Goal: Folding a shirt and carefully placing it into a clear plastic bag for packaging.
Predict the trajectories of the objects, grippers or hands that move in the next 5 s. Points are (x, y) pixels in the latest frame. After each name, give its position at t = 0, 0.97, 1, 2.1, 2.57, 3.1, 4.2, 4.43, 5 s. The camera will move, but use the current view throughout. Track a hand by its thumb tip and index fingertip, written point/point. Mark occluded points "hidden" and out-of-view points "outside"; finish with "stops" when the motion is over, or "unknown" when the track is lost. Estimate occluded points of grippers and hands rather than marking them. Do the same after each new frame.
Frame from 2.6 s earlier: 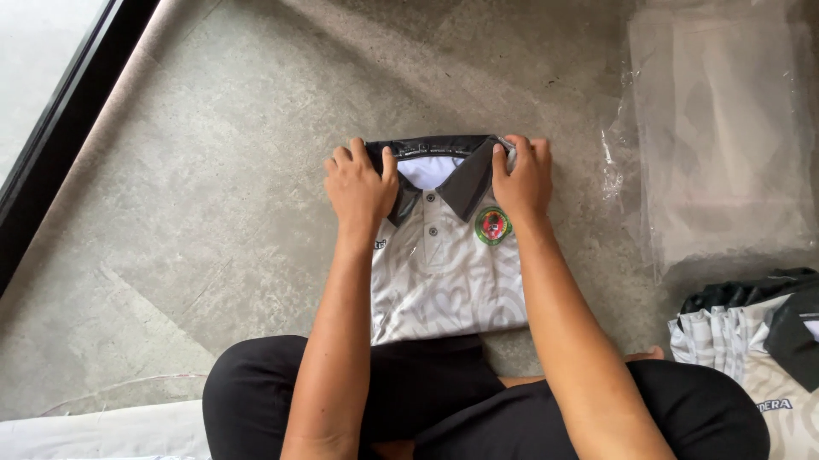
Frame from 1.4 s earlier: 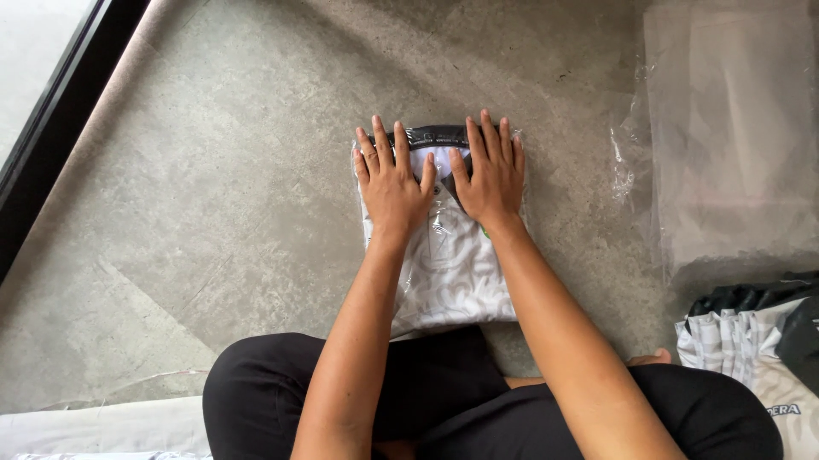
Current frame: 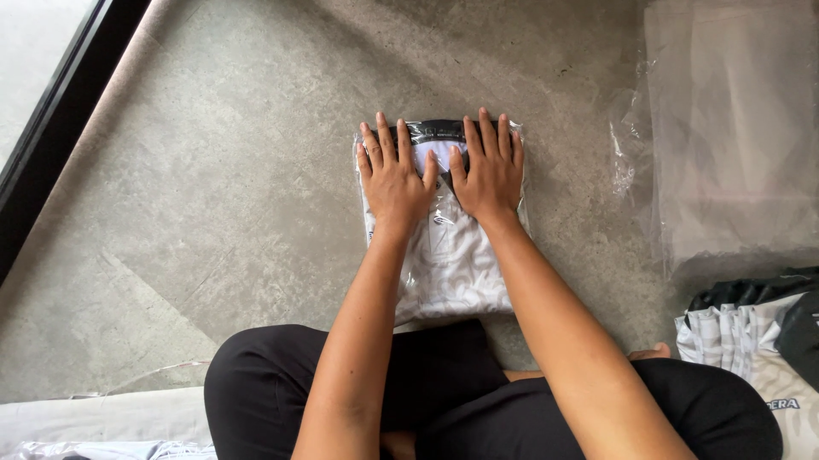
folded gray polo shirt in clear plastic bag: (443, 222) (443, 222) (443, 222) (443, 222) (443, 222) (443, 222) (458, 233) stops
left hand: (432, 155)/(400, 122) (431, 157)/(398, 124) (430, 157)/(398, 124) (384, 167)/(374, 143) (460, 234)/(425, 191) (456, 233)/(424, 190) (383, 153)/(360, 124) (390, 150)/(375, 139) (385, 142)/(373, 139)
right hand: (453, 150)/(468, 120) (452, 149)/(467, 121) (454, 148)/(468, 121) (549, 140)/(533, 114) (454, 238)/(469, 194) (457, 238)/(466, 196) (519, 149)/(535, 112) (513, 143)/(522, 123) (519, 134)/(517, 135)

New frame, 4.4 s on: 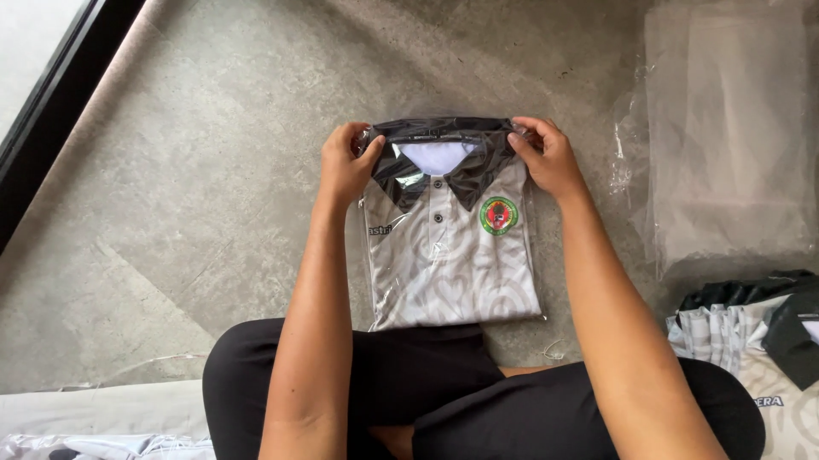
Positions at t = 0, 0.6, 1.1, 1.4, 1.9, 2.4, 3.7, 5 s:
folded gray polo shirt in clear plastic bag: (449, 224) (449, 221) (450, 233) (453, 242) (456, 249) (458, 247) (441, 219) outside
left hand: (384, 141)/(370, 130) (380, 132)/(368, 130) (376, 163)/(366, 163) (379, 168)/(368, 169) (393, 179)/(386, 179) (398, 184)/(394, 187) (371, 148)/(368, 157) outside
right hand: (505, 139)/(513, 121) (511, 129)/(509, 131) (509, 169)/(511, 163) (509, 181)/(513, 186) (509, 185)/(509, 193) (510, 188)/(513, 203) (497, 146)/(501, 144) (69, 424)/(84, 399)

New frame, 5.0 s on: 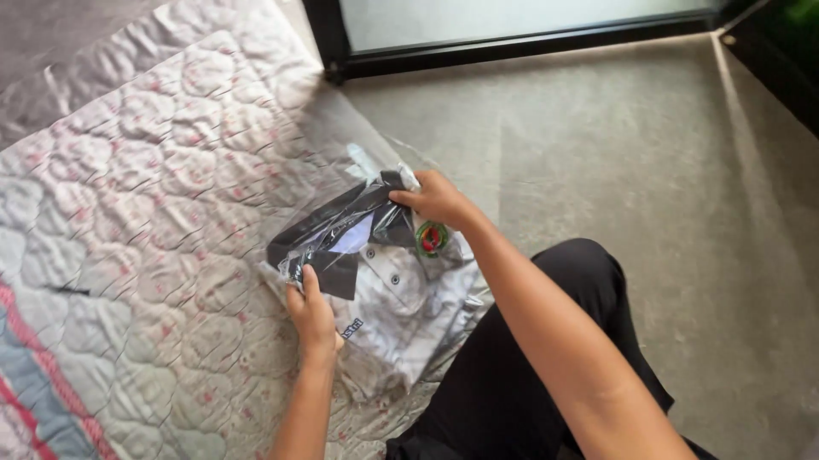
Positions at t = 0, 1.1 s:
folded gray polo shirt in clear plastic bag: (381, 275) (361, 260)
left hand: (308, 263)/(311, 263) (374, 357)/(363, 341)
right hand: (388, 199)/(396, 196) (418, 239)/(431, 245)

